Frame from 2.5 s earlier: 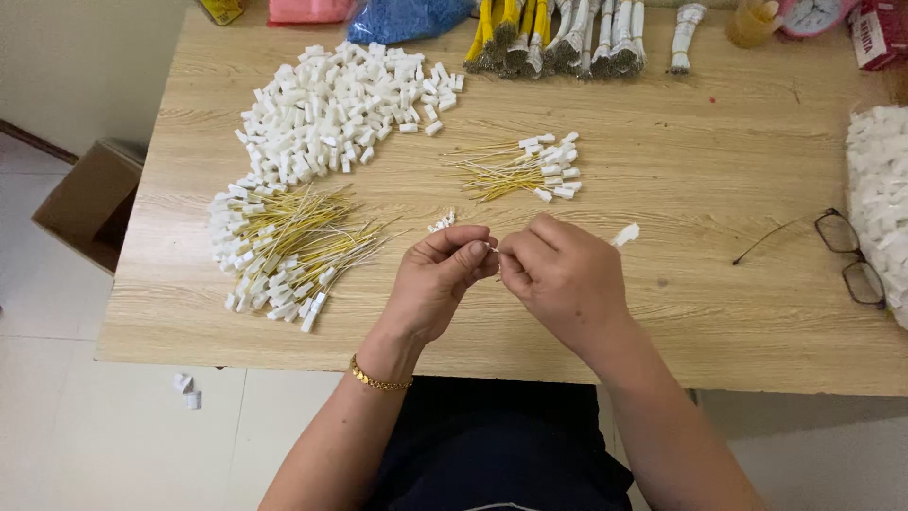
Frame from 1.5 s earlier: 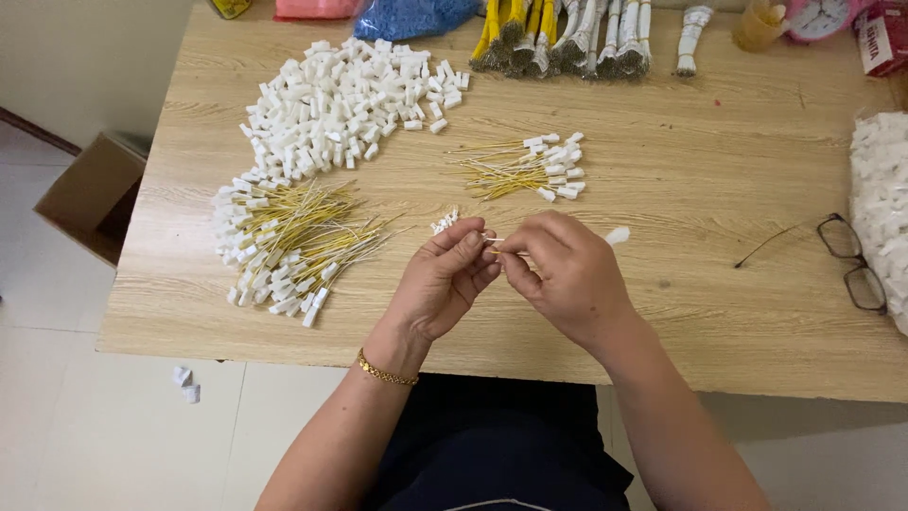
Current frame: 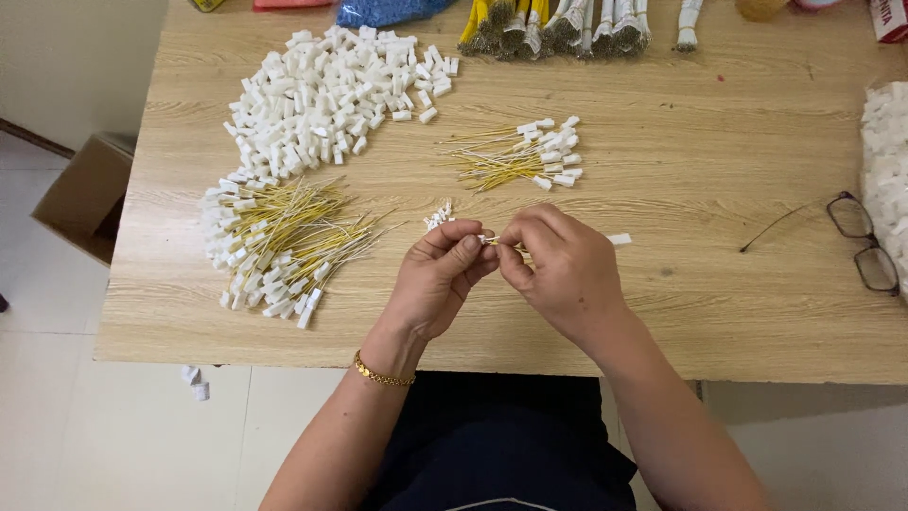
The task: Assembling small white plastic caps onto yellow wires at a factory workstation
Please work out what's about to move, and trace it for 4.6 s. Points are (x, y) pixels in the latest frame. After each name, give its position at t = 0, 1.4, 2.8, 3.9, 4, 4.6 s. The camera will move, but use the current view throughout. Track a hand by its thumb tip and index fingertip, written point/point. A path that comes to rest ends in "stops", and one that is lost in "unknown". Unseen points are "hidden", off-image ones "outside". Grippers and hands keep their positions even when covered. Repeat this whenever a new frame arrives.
yellow and white wire pair with white connector: (553, 243) (521, 247) (532, 259) (532, 259) (532, 259) hidden
yellow and white wire pair with white connector: hidden hidden (517, 177) (522, 233) (532, 228) (507, 238)
left hand: (473, 241)/(476, 228) (478, 240)/(470, 224) (496, 174)/(492, 167) (492, 245)/(498, 246) (457, 235)/(464, 233) (468, 239)/(466, 242)
right hand: (511, 237)/(512, 250) (515, 241)/(512, 251) (533, 193)/(543, 184) (549, 242)/(548, 216) (576, 234)/(581, 207) (481, 239)/(480, 247)

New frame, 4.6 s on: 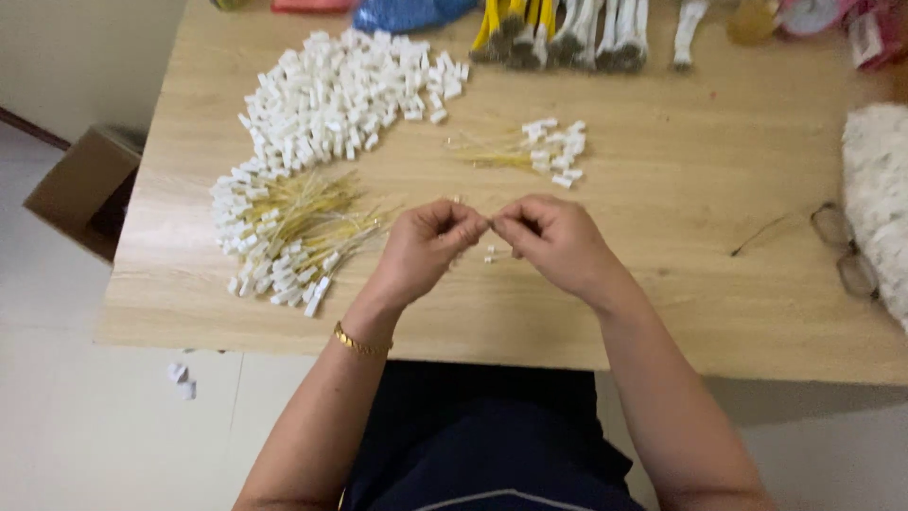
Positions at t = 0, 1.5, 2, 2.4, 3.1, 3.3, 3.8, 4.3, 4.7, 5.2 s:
yellow and white wire pair with white connector: (522, 224) (548, 227) (563, 228) (563, 224) (562, 219) (566, 220) (574, 221) (571, 229) (534, 250) (534, 250)
left hand: (484, 225)/(481, 229) (487, 220)/(489, 204) (487, 225)/(494, 210) (492, 222)/(496, 211) (482, 213)/(491, 207) (486, 216)/(493, 210) (492, 221)/(497, 211) (501, 225)/(503, 216) (488, 247)/(489, 242) (488, 246)/(489, 243)
right hand: (498, 223)/(496, 232) (515, 225)/(519, 225) (523, 222)/(524, 231) (514, 219)/(518, 226) (517, 219)/(519, 226) (526, 219)/(525, 227) (532, 222)/(533, 232) (523, 218)/(526, 232) (554, 207)/(554, 203) (532, 161)/(532, 151)

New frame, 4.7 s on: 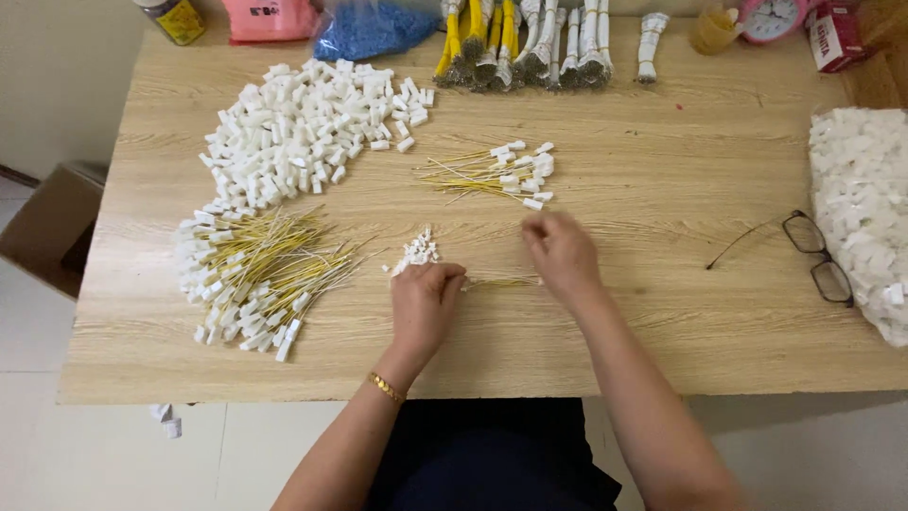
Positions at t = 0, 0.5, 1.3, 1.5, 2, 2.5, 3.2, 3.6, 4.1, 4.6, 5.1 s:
yellow and white wire pair with white connector: hidden (473, 184) (490, 194) (494, 223) (479, 251) (504, 230) (505, 258) (510, 264) (521, 272) stops
small white plastic cap: hidden hidden hidden hidden hidden hidden hidden (419, 237) (464, 260) stops
left hand: (463, 277)/(463, 272) (462, 277)/(462, 274) (495, 211)/(479, 170) (493, 234)/(501, 230) (446, 259)/(449, 257) (439, 259)/(439, 249) (385, 272)/(386, 271) (422, 241)/(418, 230) (455, 261)/(466, 249) stops
right hand: (526, 234)/(527, 230) (504, 185)/(503, 175) (513, 199)/(511, 184) (524, 228)/(515, 217) (500, 254)/(489, 235) (475, 224)/(472, 228) (470, 258)/(469, 256) (477, 261)/(477, 253) (482, 268)/(486, 271) (486, 266)/(487, 277) (476, 269)/(476, 278)

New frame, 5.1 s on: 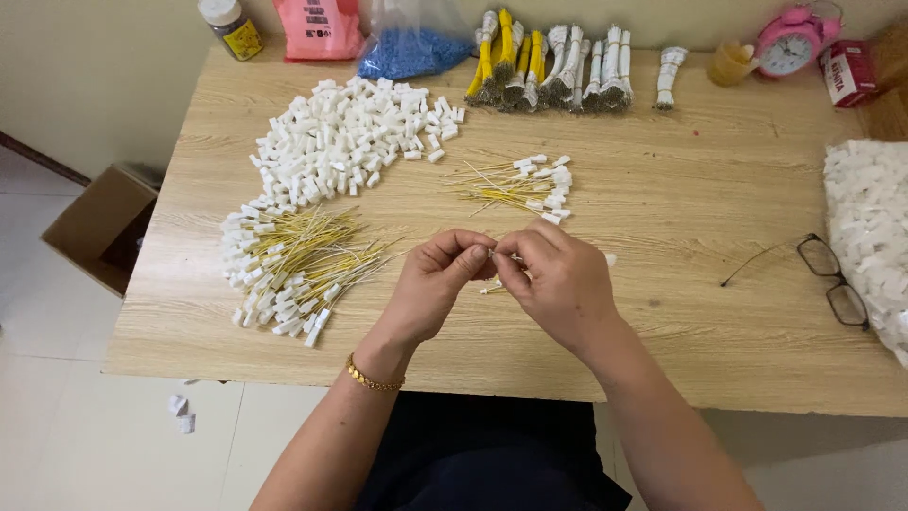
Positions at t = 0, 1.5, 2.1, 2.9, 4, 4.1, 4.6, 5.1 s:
yellow and white wire pair with white connector: (546, 257) (523, 260) (533, 275) (533, 275) (533, 275) (533, 275) hidden hidden
yellow and white wire pair with white connector: hidden hidden hidden (504, 196) (534, 225) (523, 232) (518, 244) (517, 266)
small white plastic cap: (490, 251) (490, 253) hidden hidden (479, 280) (479, 280) hidden hidden
left hand: (483, 247)/(491, 241) (482, 251)/(489, 245) (491, 271)/(491, 270) (479, 277)/(484, 274) (472, 235)/(475, 235) (455, 242)/(459, 243) (471, 255)/(471, 253) (416, 293)/(407, 286)
right hand: (501, 251)/(501, 258) (498, 248)/(504, 258) (555, 219)/(560, 208) (537, 204)/(537, 193) (592, 226)/(593, 218) (584, 235)/(584, 226) (489, 231)/(483, 243) (475, 267)/(478, 261)

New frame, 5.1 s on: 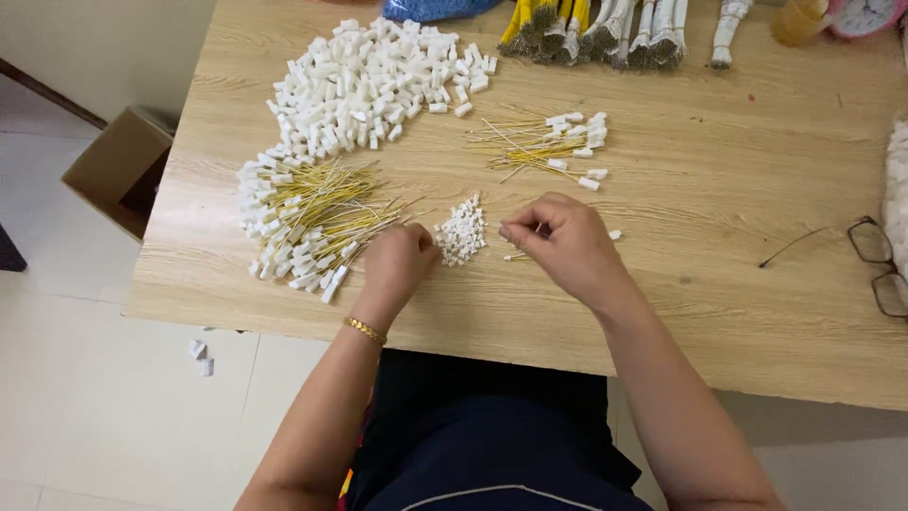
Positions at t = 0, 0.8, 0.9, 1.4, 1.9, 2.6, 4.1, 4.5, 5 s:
yellow and white wire pair with white connector: (550, 231) (575, 207) (586, 200) (590, 204) (594, 207) (595, 206) (546, 207) (572, 210) (590, 211)
small white plastic cap: hidden (515, 180) (526, 180) (519, 190) (519, 195) (524, 196) (515, 187) (518, 196) (523, 200)
left hand: (437, 255)/(427, 248) (503, 173)/(515, 169) (510, 177)/(520, 170) (505, 191)/(515, 178) (507, 197)/(516, 184) (509, 198)/(517, 184) (503, 190)/(514, 180) (508, 199)/(514, 191) (510, 202)/(517, 193)
right hand: (505, 231)/(508, 224) (540, 202)/(544, 194) (550, 198)/(555, 187) (549, 198)/(550, 206) (551, 199)/(548, 208) (558, 199)/(550, 207) (530, 212)/(525, 209) (544, 203)/(548, 209) (546, 200)/(551, 212)

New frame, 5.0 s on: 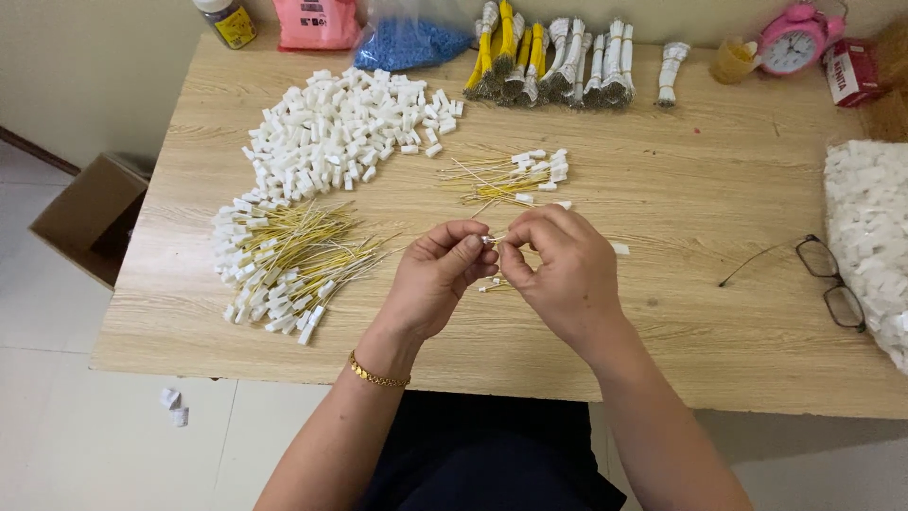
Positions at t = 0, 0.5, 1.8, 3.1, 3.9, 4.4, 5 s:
yellow and white wire pair with white connector: (546, 247) (542, 258) (521, 270) hidden hidden hidden hidden
yellow and white wire pair with white connector: hidden hidden (509, 205) (512, 240) (531, 255) (535, 264) (526, 261)
small white plastic cap: (485, 238) (498, 245) (482, 271) hidden hidden hidden hidden
left hand: (476, 239)/(482, 230) (489, 246)/(494, 238) (515, 217)/(512, 197) (403, 276)/(403, 265) (460, 247)/(460, 233) (478, 259)/(479, 246) (473, 251)/(479, 241)
right hand: (506, 238)/(511, 249) (512, 244)/(516, 251) (528, 214)/(525, 198) (487, 238)/(486, 238) (502, 251)/(502, 252) (501, 262)/(506, 268) (492, 254)/(487, 254)

